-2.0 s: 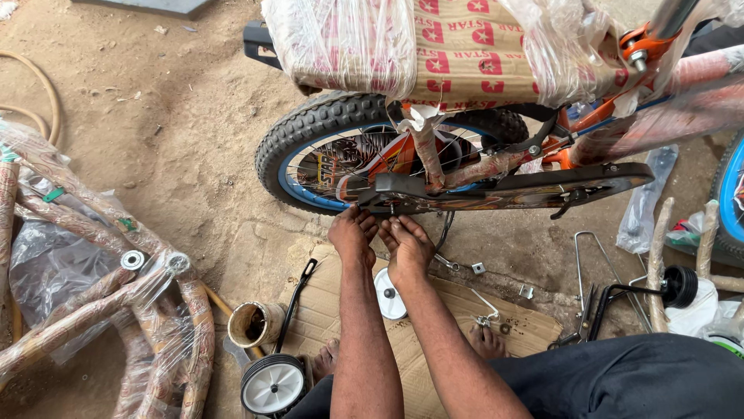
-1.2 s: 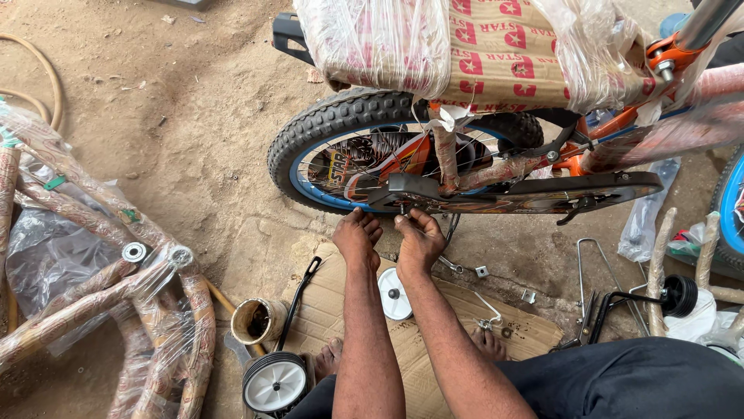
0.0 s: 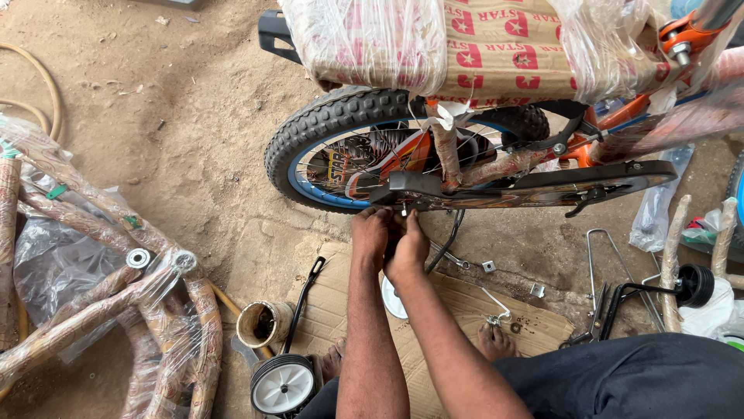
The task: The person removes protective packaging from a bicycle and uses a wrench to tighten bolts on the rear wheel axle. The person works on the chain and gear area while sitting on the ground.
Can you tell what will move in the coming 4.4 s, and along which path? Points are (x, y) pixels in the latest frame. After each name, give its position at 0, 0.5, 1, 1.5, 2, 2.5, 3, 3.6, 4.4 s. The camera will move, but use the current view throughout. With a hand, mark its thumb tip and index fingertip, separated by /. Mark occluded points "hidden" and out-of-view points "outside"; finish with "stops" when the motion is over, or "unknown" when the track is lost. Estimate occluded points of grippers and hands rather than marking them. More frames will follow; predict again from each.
silver ring wrench: (439, 250) (435, 243) (452, 265) (450, 260) (448, 258) (432, 257) (434, 239) (446, 219) (320, 226)
white training wheel with black bracket: (396, 297) (396, 297) (404, 294) (417, 296) (450, 324) (458, 337) stops
left hand: (388, 209)/(395, 213) (380, 199)/(382, 207) (397, 205)/(386, 204) (399, 210)/(393, 214) (390, 205)/(388, 208) (392, 208)/(383, 214) (384, 207)/(382, 196) (394, 217)/(392, 203) (383, 195)/(376, 190)
right hand: (413, 213)/(398, 215) (415, 230)/(413, 223) (435, 276)/(424, 265) (443, 276)/(433, 268) (457, 269)/(459, 271) (437, 264)/(439, 252) (434, 242)/(431, 232) (457, 226)/(455, 217) (343, 213)/(339, 206)

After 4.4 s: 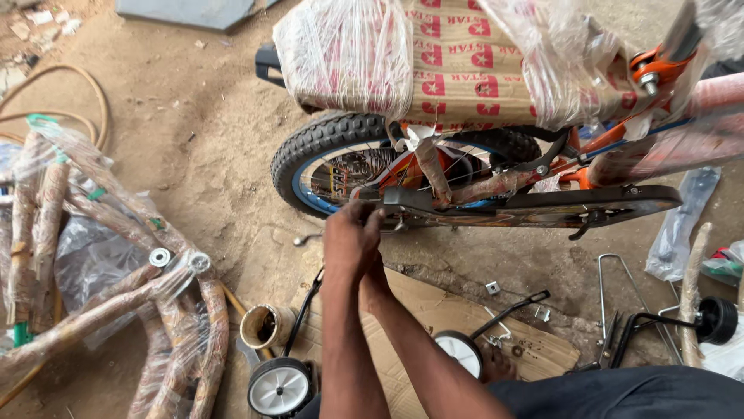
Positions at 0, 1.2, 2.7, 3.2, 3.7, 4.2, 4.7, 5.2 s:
silver ring wrench: (322, 236) (340, 236) (406, 238) (403, 245) (404, 244) (405, 244) (419, 268) (418, 256)
left hand: (383, 210)/(378, 205) (373, 215)/(367, 219) (365, 213)/(358, 204) (364, 209)/(355, 199) (376, 215)/(365, 205) (370, 215)/(354, 206) (396, 218)/(395, 223) (405, 228)/(395, 224)
right hand: (346, 225)/(345, 218) (368, 245)/(365, 238) (400, 233)/(403, 231) (407, 226)/(402, 239) (404, 230)/(404, 242) (402, 232)/(403, 237) (408, 243)/(412, 251) (410, 246)/(414, 251)

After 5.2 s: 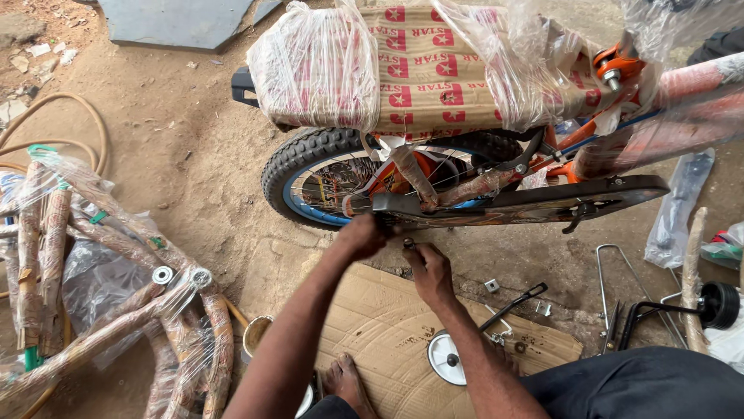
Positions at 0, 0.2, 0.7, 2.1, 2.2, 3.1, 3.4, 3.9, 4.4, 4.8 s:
silver ring wrench: (415, 258) (442, 251) (447, 250) (397, 253) (398, 243) (405, 244) (356, 251) (435, 236) (346, 247) (449, 233)
left hand: (400, 231)/(391, 227) (371, 230)/(359, 230) (337, 207)/(330, 209) (324, 195)/(316, 210) (322, 196)/(318, 210) (321, 192)/(314, 207) (321, 193)/(315, 213) (317, 198)/(310, 213) (315, 199)/(305, 219) (319, 194)/(309, 208)
right hand: (406, 249)/(411, 254) (396, 244)/(405, 245) (396, 240)/(406, 239) (408, 244)/(420, 245) (392, 243)/(400, 244) (429, 235)/(417, 240) (345, 241)/(341, 250) (440, 242)/(460, 212) (325, 239)/(322, 236) (466, 230)/(446, 214)

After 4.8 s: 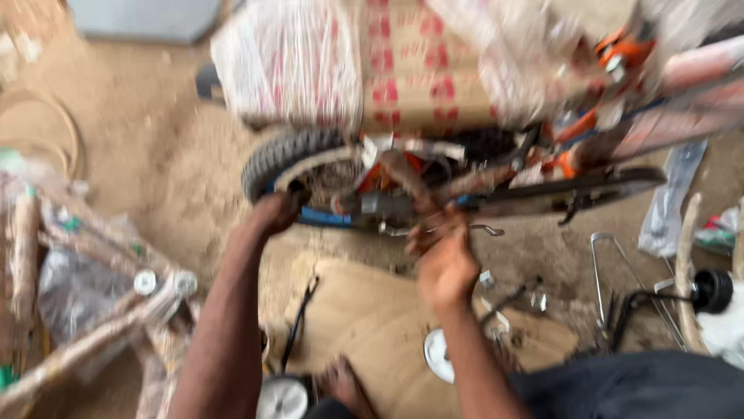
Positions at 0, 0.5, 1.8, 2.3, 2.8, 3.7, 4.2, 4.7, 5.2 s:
silver ring wrench: (442, 230) (340, 249) (402, 225) (356, 251) (442, 221) (377, 226) (347, 245) (385, 247) (439, 223)
left hand: (306, 191)/(297, 207) (307, 194)/(299, 209) (338, 205)/(327, 210) (338, 197)/(328, 203) (339, 201)/(331, 198) (334, 196)/(328, 201) (364, 225)/(360, 222) (341, 202)/(332, 201) (341, 199)/(336, 194)
right hand: (459, 228)/(437, 211) (331, 245)/(327, 238) (447, 209)/(438, 207) (331, 262)/(332, 256) (392, 247)/(401, 225) (389, 248)/(402, 223) (355, 235)/(357, 220) (365, 262)/(373, 255) (490, 220)/(485, 223)

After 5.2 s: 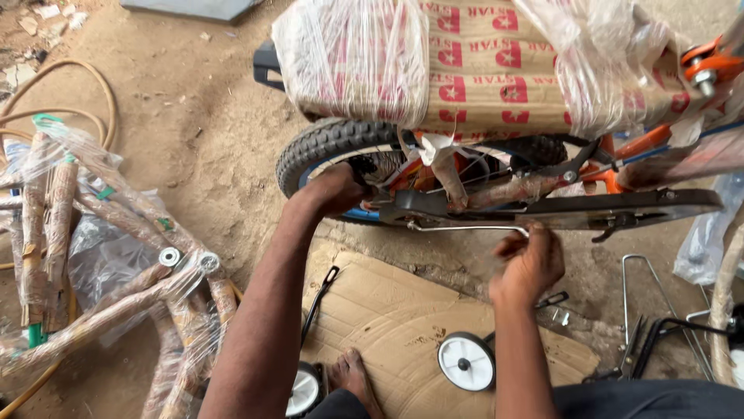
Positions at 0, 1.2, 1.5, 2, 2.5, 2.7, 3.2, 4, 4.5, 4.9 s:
silver ring wrench: (468, 228) (381, 229) (458, 239) (435, 227) (357, 236) (410, 220) (405, 231) (412, 244) (373, 236) (408, 267)
right hand: (523, 230)/(517, 233) (371, 248)/(368, 241) (502, 236)/(506, 237) (479, 244)/(454, 234) (329, 257)/(332, 235) (384, 244)/(394, 211) (381, 241)/(388, 232) (421, 246)/(402, 248) (372, 239)/(370, 235) (403, 266)/(404, 257)

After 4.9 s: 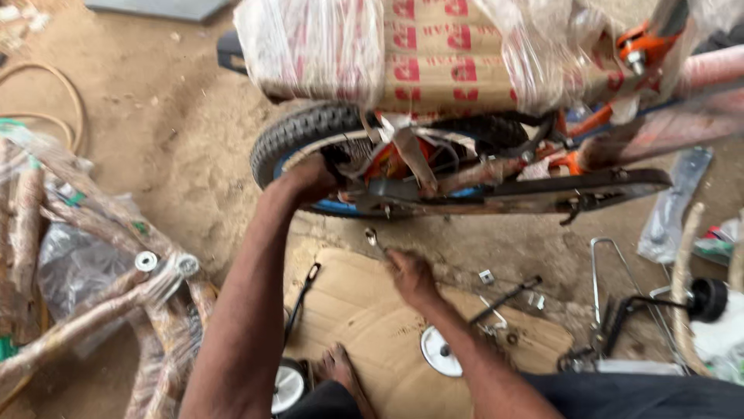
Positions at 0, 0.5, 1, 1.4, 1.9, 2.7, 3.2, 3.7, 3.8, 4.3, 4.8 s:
orange child's bicycle in protective wrapping: (500, 144) (500, 144) (495, 148) (492, 150) (511, 135) (489, 140) (479, 149) (485, 145) (489, 143) (492, 123) (503, 108)
silver ring wrench: (388, 260) (439, 226) (431, 232) (391, 233) (414, 227) stops
left hand: (344, 186)/(345, 173) (354, 191)/(356, 191) (358, 205)/(368, 181) (366, 213)/(363, 188) (356, 203)/(357, 189) (425, 181)/(426, 182) (421, 188)/(415, 188) (412, 193)/(412, 188) (412, 192)/(411, 187) (415, 163)/(421, 154) (411, 150)/(416, 147)
right hand: (383, 259)/(384, 250) (422, 227)/(429, 226) (413, 235)/(424, 231) (396, 230)/(401, 234) (458, 219)/(470, 177) (561, 216)/(544, 214) (582, 217)/(574, 218) (554, 223)/(572, 224) (552, 220)/(566, 227) (532, 207)/(511, 225) (585, 171)/(555, 184)

